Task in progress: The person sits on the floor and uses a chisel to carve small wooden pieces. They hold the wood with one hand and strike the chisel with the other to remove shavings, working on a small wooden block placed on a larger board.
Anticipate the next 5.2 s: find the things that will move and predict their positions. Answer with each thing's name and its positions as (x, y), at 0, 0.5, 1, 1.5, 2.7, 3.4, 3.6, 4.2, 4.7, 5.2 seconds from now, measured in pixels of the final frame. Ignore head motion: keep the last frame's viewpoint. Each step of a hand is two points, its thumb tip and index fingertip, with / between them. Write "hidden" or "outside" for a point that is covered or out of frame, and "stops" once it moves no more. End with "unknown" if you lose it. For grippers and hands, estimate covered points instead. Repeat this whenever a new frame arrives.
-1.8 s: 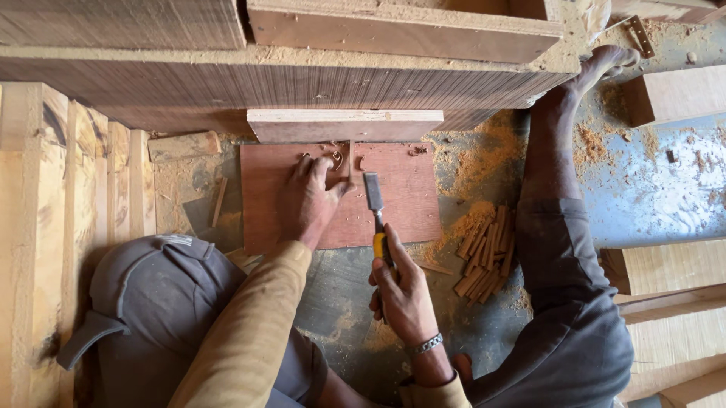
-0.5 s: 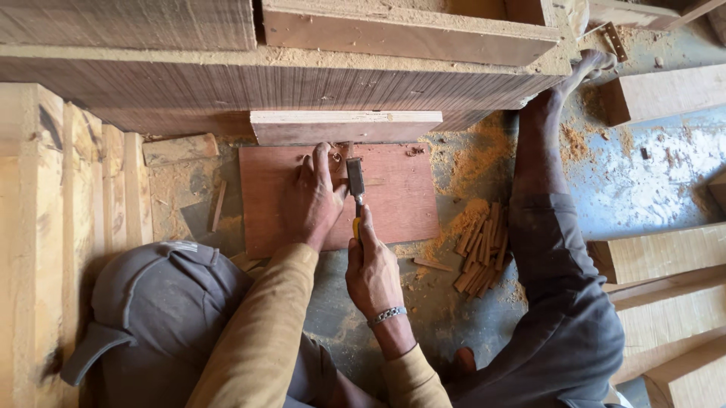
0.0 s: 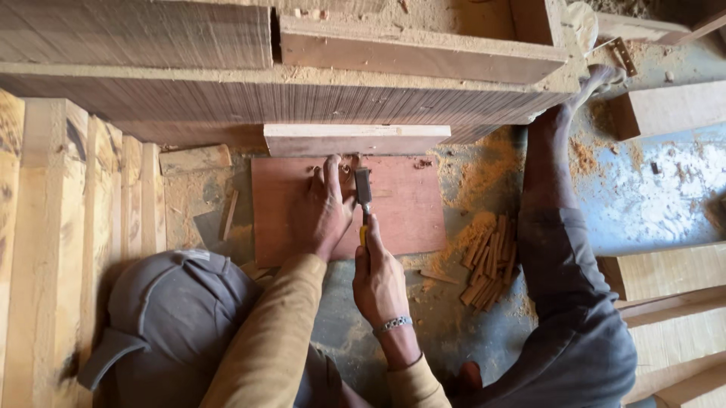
chisel with yellow and black handle: (366, 223) (424, 237) (423, 246) (413, 243) (404, 246) (378, 243) (372, 234) (371, 212) (372, 216) (372, 217)
thin wooden stick: (356, 165) (360, 175) (356, 193) (359, 194) (359, 184) (354, 181) stops
left hand: (357, 199)/(335, 158) (363, 191)/(353, 168) (347, 167)/(347, 163) (361, 167)/(355, 173) (363, 204)/(353, 210) (357, 199)/(340, 194) (359, 198)/(339, 185) stops
right hand: (363, 246)/(374, 209) (425, 254)/(433, 225) (423, 264)/(434, 233) (412, 261)/(423, 231) (400, 265)/(412, 231) (376, 269)/(387, 230) (371, 254)/(382, 217) (372, 226)/(378, 197) (373, 232)/(380, 203) (371, 232)/(379, 199)

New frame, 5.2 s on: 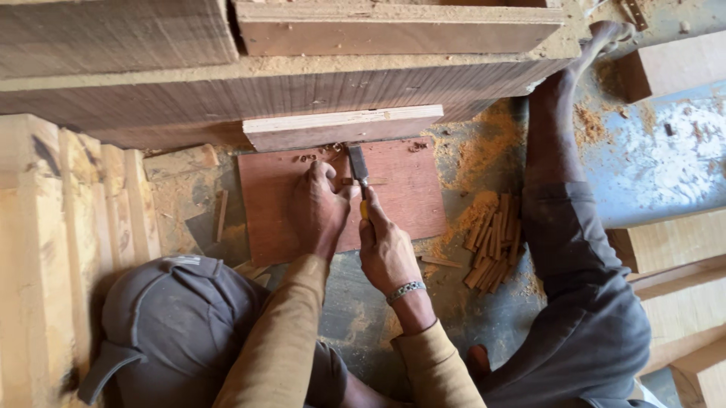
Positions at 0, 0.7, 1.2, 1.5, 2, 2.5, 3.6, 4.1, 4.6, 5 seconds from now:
chisel with yellow and black handle: (365, 204) (405, 218) (420, 234) (415, 231) (387, 234) (373, 218) (394, 202) (416, 226) (391, 233) (377, 217)
left hand: (357, 185)/(333, 173) (354, 178)/(350, 167) (347, 184)/(352, 173) (354, 189)/(361, 178) (366, 184)/(337, 146) (358, 183)/(331, 141) (357, 183)/(351, 171) (348, 190)/(352, 175) (362, 185)/(346, 162) (361, 184)/(339, 144)
right hand: (366, 219)/(372, 184) (403, 233)/(405, 207) (412, 253)/(423, 220) (405, 254)/(420, 217) (384, 266)/(395, 216) (372, 238)/(378, 201) (401, 211)/(398, 183) (413, 244)/(425, 209) (391, 256)/(399, 217) (378, 234)/(385, 199)

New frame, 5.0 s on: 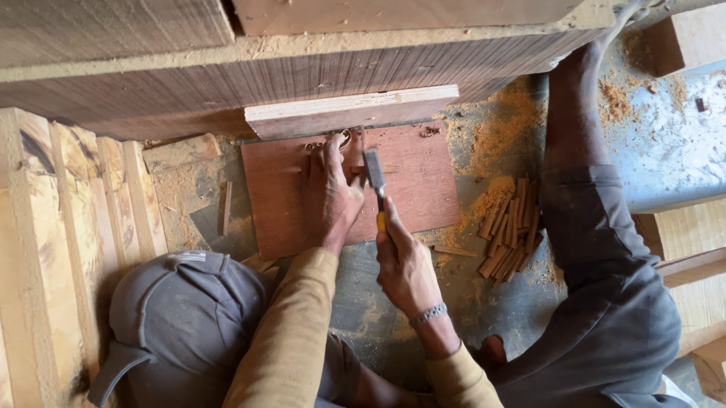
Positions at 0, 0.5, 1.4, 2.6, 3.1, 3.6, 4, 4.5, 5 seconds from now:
chisel with yellow and black handle: (381, 212) (373, 198) (425, 199) (530, 237) (511, 238) (497, 238) (552, 233) (660, 251) (600, 232)
thin wooden stick: (361, 151) (352, 149) (363, 152) (181, 215) stops
thin wooden stick: (455, 252) (455, 252) (455, 252) (455, 252) (455, 252) (455, 252) (455, 252) (468, 258) (457, 211)
left hand: (364, 175)/(339, 133) (362, 173)/(331, 126) (367, 178)/(348, 141) (452, 168)/(429, 143) (402, 229)/(368, 168) (401, 249)/(371, 176) (403, 245)/(369, 164) (449, 256)/(455, 250) (449, 216)/(452, 178)
right hand: (383, 230)/(389, 192) (375, 215)/(379, 178) (434, 207)/(431, 179) (535, 251)/(538, 214) (515, 251)/(514, 213) (505, 249)/(499, 212) (549, 257)/(552, 217) (650, 264)/(646, 235) (593, 254)/(583, 223)

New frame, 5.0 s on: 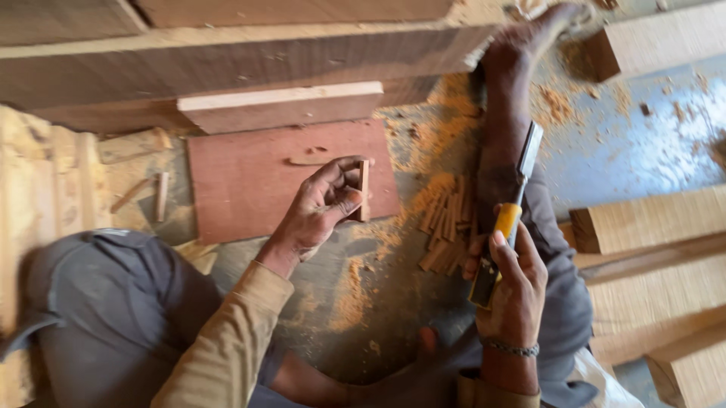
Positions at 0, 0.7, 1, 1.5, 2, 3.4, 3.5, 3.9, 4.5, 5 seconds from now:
chisel with yellow and black handle: (508, 216) (465, 218) (461, 218) (442, 220) (372, 220) (333, 230) (328, 229) (322, 224) (309, 197) (315, 223)
thin wooden stick: (364, 190) (280, 146) (274, 144) (294, 143) (294, 145) (275, 141) (276, 141) (274, 137) (271, 125) (273, 138)
left hand: (364, 198)/(370, 163) (289, 147)/(285, 126) (270, 151)/(271, 151) (310, 161)/(300, 171) (313, 173)/(292, 153) (309, 167)/(269, 134) (307, 166)/(268, 136) stops
right hand: (498, 237)/(498, 210) (452, 239)/(459, 215) (449, 241)/(455, 216) (430, 244)/(439, 220) (364, 239)/(374, 220) (326, 258)/(350, 220) (321, 254)/(344, 217) (314, 250)/(338, 213) (300, 219)/(321, 186) (308, 247)/(330, 206)

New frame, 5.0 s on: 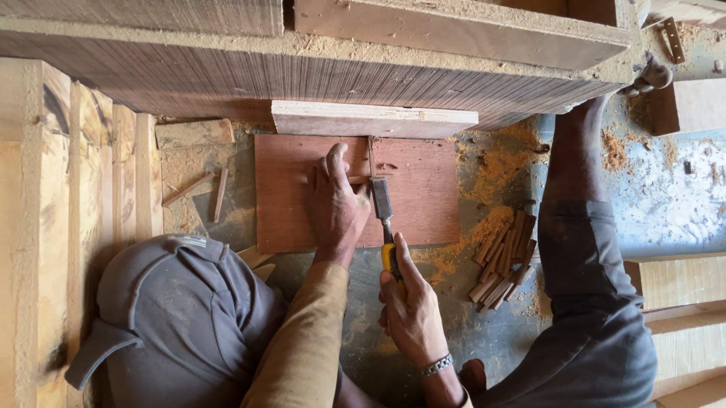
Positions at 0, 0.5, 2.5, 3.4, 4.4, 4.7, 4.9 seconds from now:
chisel with yellow and black handle: (389, 248) (387, 229) hidden (385, 234) (402, 253) (422, 228) (433, 223)
thin wooden stick: (371, 159) (370, 154) hidden (353, 138) (350, 145) stops
flat rectangular wooden block: (194, 134) (194, 134) (194, 134) (194, 134) (166, 128) (234, 146) (320, 189)
left hand: (370, 179)/(344, 144) (372, 179)/(344, 144) (513, 137)/(497, 133) (353, 151)/(358, 165) (181, 115)/(175, 107) (241, 144)/(216, 118) (325, 206)/(314, 190)
right hand: (384, 276)/(403, 231) (387, 258)/(398, 217) (430, 241)/(436, 210) (376, 264)/(387, 224) (395, 286)/(403, 246) (415, 271)/(422, 232) (426, 256)/(435, 220)

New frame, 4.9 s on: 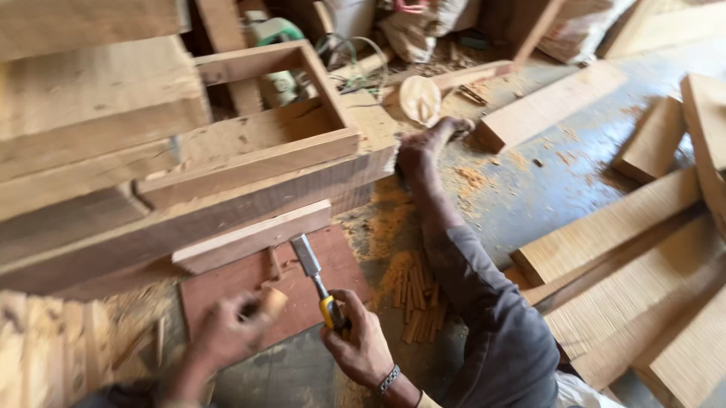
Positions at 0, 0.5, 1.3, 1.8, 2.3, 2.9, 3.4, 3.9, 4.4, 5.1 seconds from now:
chisel with yellow and black handle: (327, 303) (344, 298) (364, 291) (311, 321) (293, 325) (286, 326) (286, 338) (283, 335) (282, 336) (315, 333)
flat rectangular wooden block: (268, 306) (295, 339) (337, 389) stops
left hand: (266, 318)/(259, 308) (337, 330)/(333, 323) (267, 303)/(257, 301) (263, 267)/(287, 257) (244, 293)/(259, 267) (232, 285)/(244, 283) (258, 293)/(254, 294) (256, 298)/(242, 275) (258, 300)/(233, 284) (247, 279)/(241, 273)
right hand: (326, 330)/(330, 300) (343, 326)/(348, 298) (354, 321)/(365, 284) (322, 350)/(309, 314) (313, 365)/(323, 323) (308, 355)/(318, 322) (305, 369)/(314, 326) (307, 371)/(313, 332) (306, 373)/(310, 335) (305, 361)/(315, 324)

